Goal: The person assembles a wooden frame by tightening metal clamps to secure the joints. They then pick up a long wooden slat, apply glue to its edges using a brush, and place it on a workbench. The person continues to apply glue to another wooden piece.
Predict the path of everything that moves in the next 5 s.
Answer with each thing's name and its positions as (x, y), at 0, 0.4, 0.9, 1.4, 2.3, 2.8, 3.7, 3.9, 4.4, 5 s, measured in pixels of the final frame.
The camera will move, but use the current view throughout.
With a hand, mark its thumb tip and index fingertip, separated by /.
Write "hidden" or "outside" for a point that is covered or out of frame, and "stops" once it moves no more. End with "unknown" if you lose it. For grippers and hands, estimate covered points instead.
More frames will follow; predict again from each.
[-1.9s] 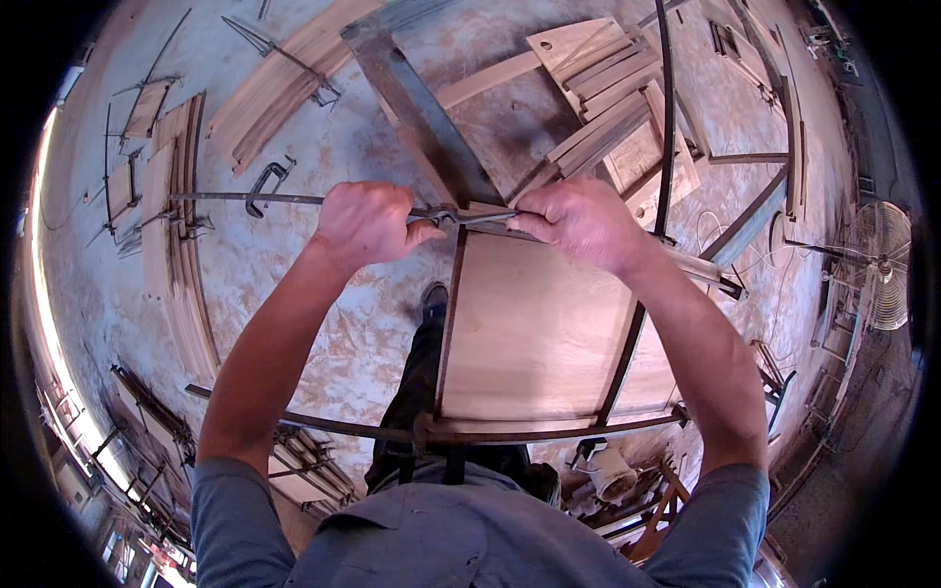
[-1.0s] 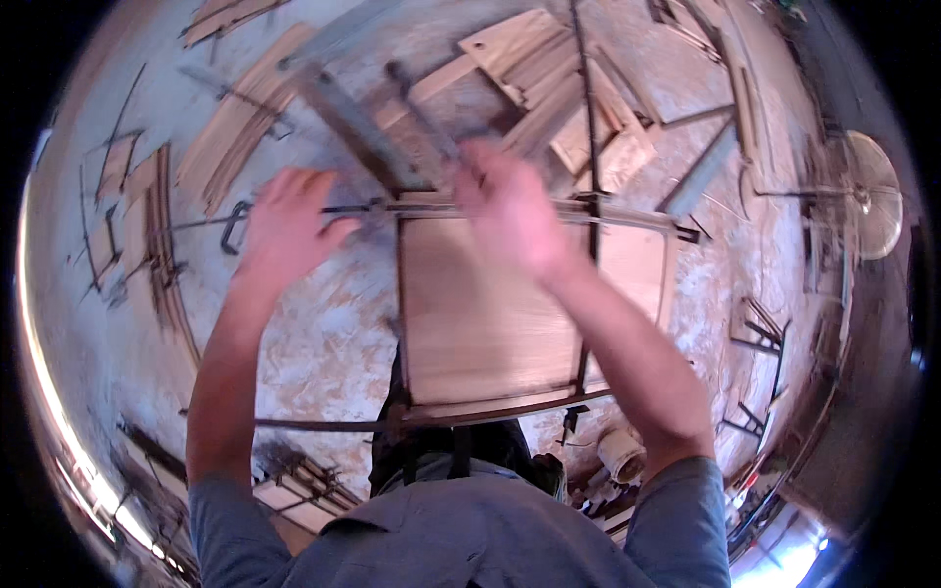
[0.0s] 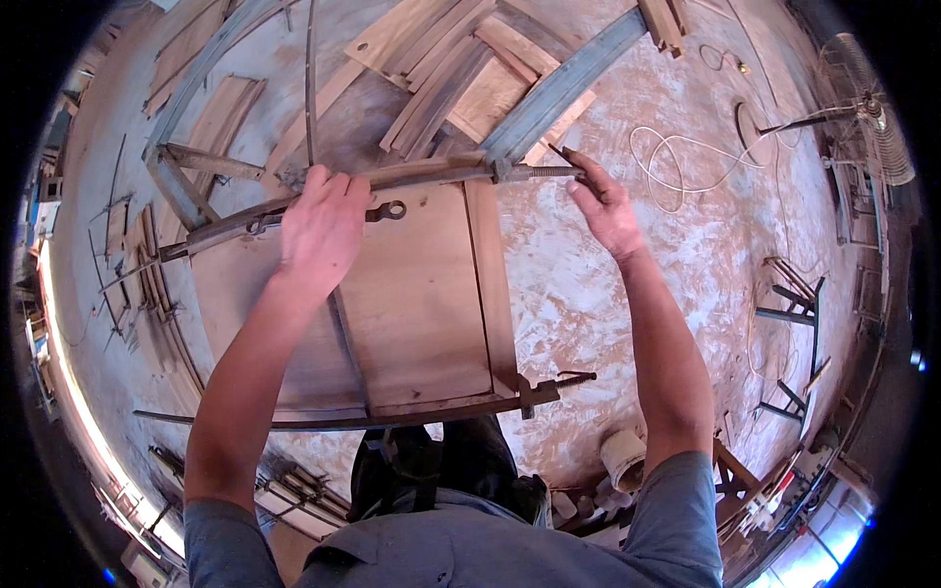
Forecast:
long metal bar clamp: (346, 191) (345, 206) (348, 210) (348, 210) (347, 202) (345, 196) (343, 200) (342, 206) stops
left hand: (348, 210)/(357, 182) (356, 210)/(359, 195) (356, 211)/(360, 196) (363, 202)/(361, 198) (364, 202)/(362, 198) (362, 200)/(360, 197) (367, 204)/(364, 197) (365, 209)/(362, 198) (365, 212)/(364, 198) (358, 222)/(364, 194)
right hand: (567, 187)/(569, 155) (570, 176)/(560, 185) (577, 227)/(575, 202) (574, 150)/(579, 172) (553, 123)/(567, 157) (587, 179)/(575, 150) (570, 188)/(567, 166) (563, 195)/(564, 165) (559, 186)/(562, 183) (572, 165)/(565, 208)

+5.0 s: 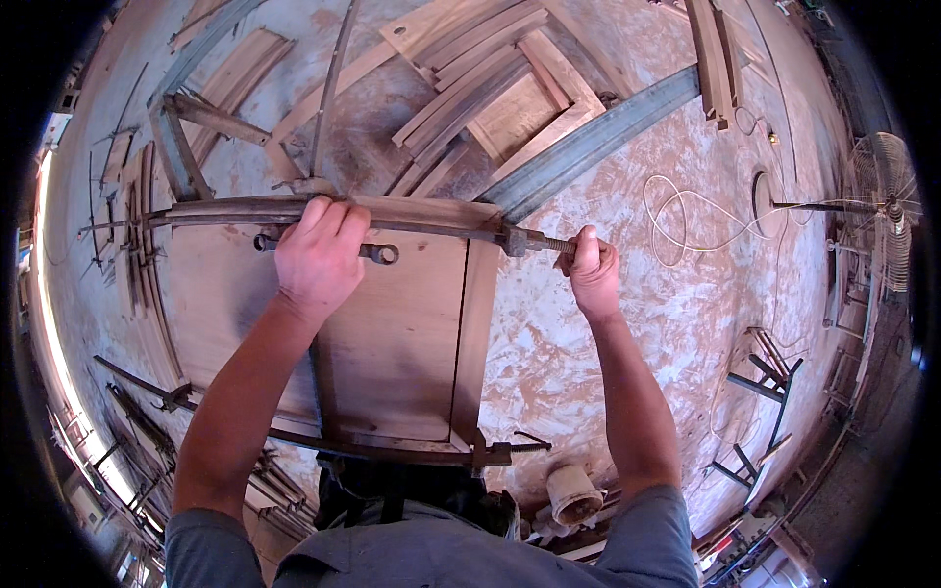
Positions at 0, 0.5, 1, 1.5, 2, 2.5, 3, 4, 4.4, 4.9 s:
metal ring wrench: (325, 247) (326, 247) (328, 236) (317, 244) (358, 434) (358, 429) (357, 421) (343, 420) stops
long metal bar clamp: (338, 448) (338, 448) (338, 448) (354, 453) (353, 434) (351, 433) (346, 396) (342, 368) (350, 420) (338, 422)
left hand: (350, 239)/(361, 212) (350, 238)/(358, 216) (354, 226)/(361, 213) (346, 226)/(360, 207) (390, 440)/(385, 437) (394, 437)/(386, 437) (394, 426)/(396, 418) (381, 417)/(371, 418) (375, 423)/(371, 422) (385, 428)/(373, 424)
right hand: (587, 223)/(567, 263) (583, 219)/(578, 272) (612, 361)/(600, 348) (541, 435)/(537, 417) (540, 419)/(524, 421) (541, 415)/(525, 432) (546, 457)/(528, 447) (524, 465)/(556, 454) (526, 452)/(537, 437) (513, 447)/(526, 445)

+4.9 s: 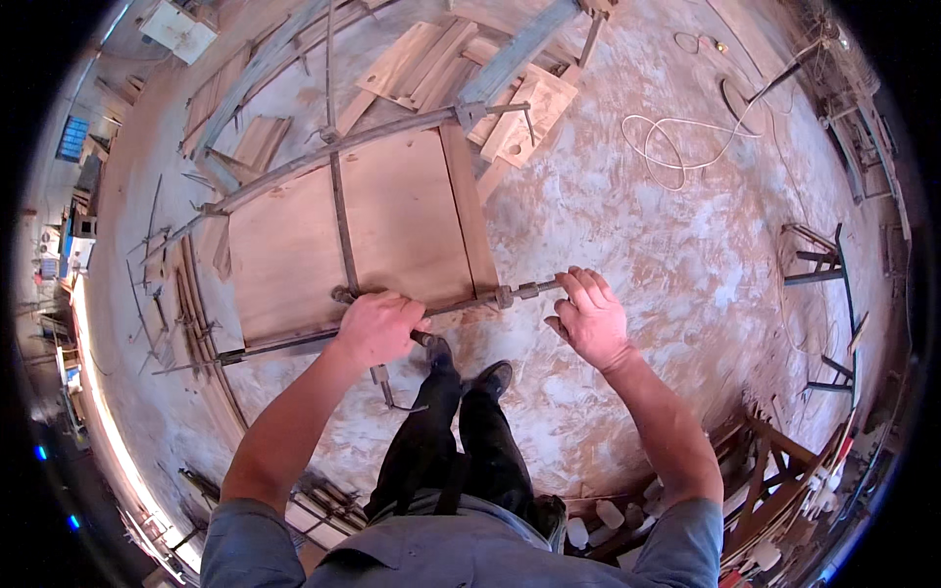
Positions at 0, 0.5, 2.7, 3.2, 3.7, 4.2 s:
metal ring wrench: (385, 318) (387, 328) (364, 339) (368, 333) (368, 372) (362, 419)
long metal bar clamp: (335, 147) (335, 147) (352, 184) (342, 175) (334, 157) (334, 157)
long metal bar clamp: (375, 322) (371, 342) (364, 379) (371, 369) (362, 332) (362, 332)
left hand: (421, 324)/(409, 321) (427, 337)/(417, 335) (416, 361)/(424, 345) (421, 355)/(418, 344) (422, 365)/(411, 337) (347, 382)/(379, 381)
right hand: (555, 323)/(565, 312) (565, 338)/(578, 325) (537, 131)/(535, 152) (544, 132)/(544, 142) (473, 370)/(470, 362) (393, 452)/(397, 441)

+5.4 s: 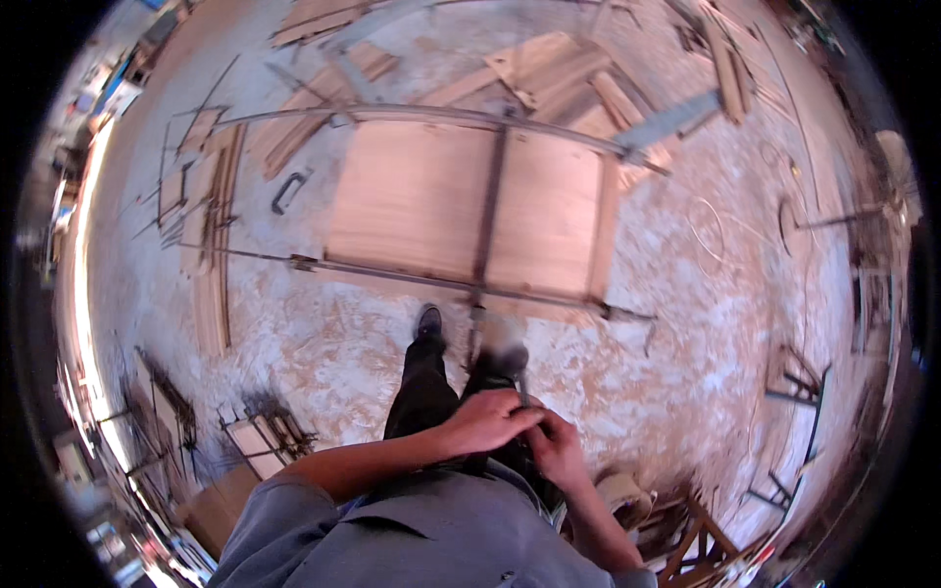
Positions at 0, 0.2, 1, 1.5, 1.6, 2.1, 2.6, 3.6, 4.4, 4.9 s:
metal ring wrench: (526, 403) (517, 390) (419, 359) (406, 372) (407, 372) (541, 373) (655, 263) (636, 225) (520, 201) (358, 277)
framed wooden panel: (473, 209) (473, 209) (473, 209) (473, 209) (473, 209) (473, 209) (474, 219) (474, 221) (370, 340) (340, 435)
long metal bar clamp: (470, 116) (470, 116) (470, 116) (470, 116) (470, 116) (470, 116) (487, 127) (468, 134) (316, 296) (304, 420)
long metal bar clamp: (434, 281) (434, 281) (434, 281) (434, 281) (434, 281) (434, 281) (439, 306) (441, 322) (419, 450) (414, 501)
left hand: (534, 414)/(534, 408) (521, 408)/(515, 403) (415, 374)/(425, 368) (405, 386)/(417, 378) (403, 384)/(416, 375) (352, 280)/(362, 267) (351, 191)/(351, 193) (352, 187)/(357, 203) (290, 408)/(306, 412) (340, 500)/(353, 494)
right hand: (525, 425)/(522, 415) (514, 415)/(508, 416) (415, 390)/(421, 384) (407, 396)/(411, 386) (408, 396)/(411, 388) (499, 366)/(489, 386) (636, 251)/(626, 257) (629, 211)/(616, 228) (489, 192)/(500, 206) (347, 285)/(366, 282)

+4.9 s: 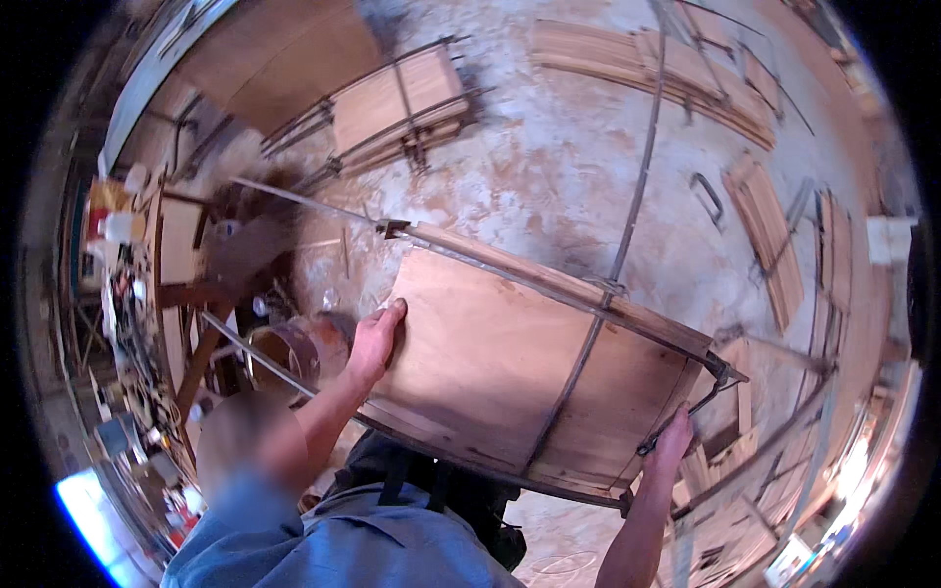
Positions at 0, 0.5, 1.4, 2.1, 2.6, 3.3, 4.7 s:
metal ring wrench: (687, 413) (664, 352) (589, 308) (558, 267) (548, 254) (544, 429) (388, 545)
framed wooden panel: (537, 367) (532, 328) (490, 290) (471, 268) (466, 259) stops
long metal bar clamp: (544, 287) (522, 259) (488, 240) (468, 220) (461, 212) stops
long metal bar clamp: (448, 459) (470, 406) (445, 345) (448, 321) (450, 309) (451, 293) (451, 293)
left hand: (403, 305)/(411, 320) (436, 286)/(438, 307) (418, 262)/(417, 278) (396, 248)/(395, 258) (397, 245)/(387, 257) (399, 420)/(392, 405) (527, 383)/(528, 372)
right hand: (687, 406)/(674, 405) (667, 335)/(654, 336) (586, 297)/(579, 302) (554, 259)/(552, 268) (545, 243)/(539, 250) (538, 430)/(535, 438) (390, 542)/(382, 538)

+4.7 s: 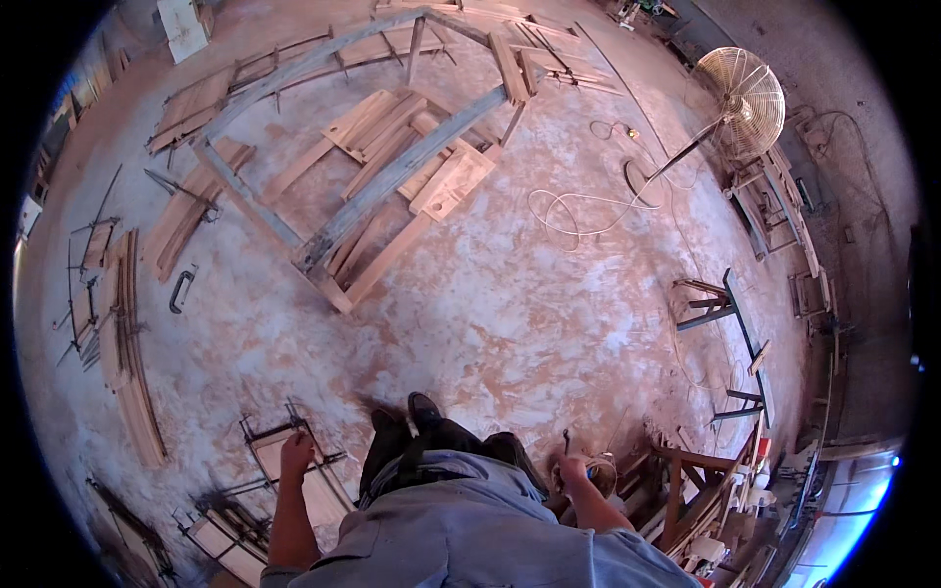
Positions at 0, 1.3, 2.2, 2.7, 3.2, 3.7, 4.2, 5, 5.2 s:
metal ring wrench: (565, 456) (606, 382) (657, 267) (639, 184) (563, 167) (507, 173) (420, 218) (409, 216) (410, 221)
pair of long wooden slats: (507, 68) (507, 68) (504, 70) (481, 297) (469, 392) (405, 387) (338, 240) (350, 227) (352, 229)
left hand: (309, 439)/(309, 435) (498, 161)/(475, 155) (509, 97)/(487, 92) (488, 306)/(477, 335) (461, 392)/(473, 394) (405, 372)/(411, 392) (366, 229)/(348, 268) (377, 228)/(372, 239) (376, 237)/(371, 246)
right hand: (560, 456)/(558, 465) (603, 380)/(599, 391) (639, 245)/(641, 253) (633, 188)/(641, 191) (567, 170)/(575, 172) (511, 189)/(525, 185) (431, 225)/(412, 223) (425, 217)/(414, 221) (425, 218)/(420, 222)

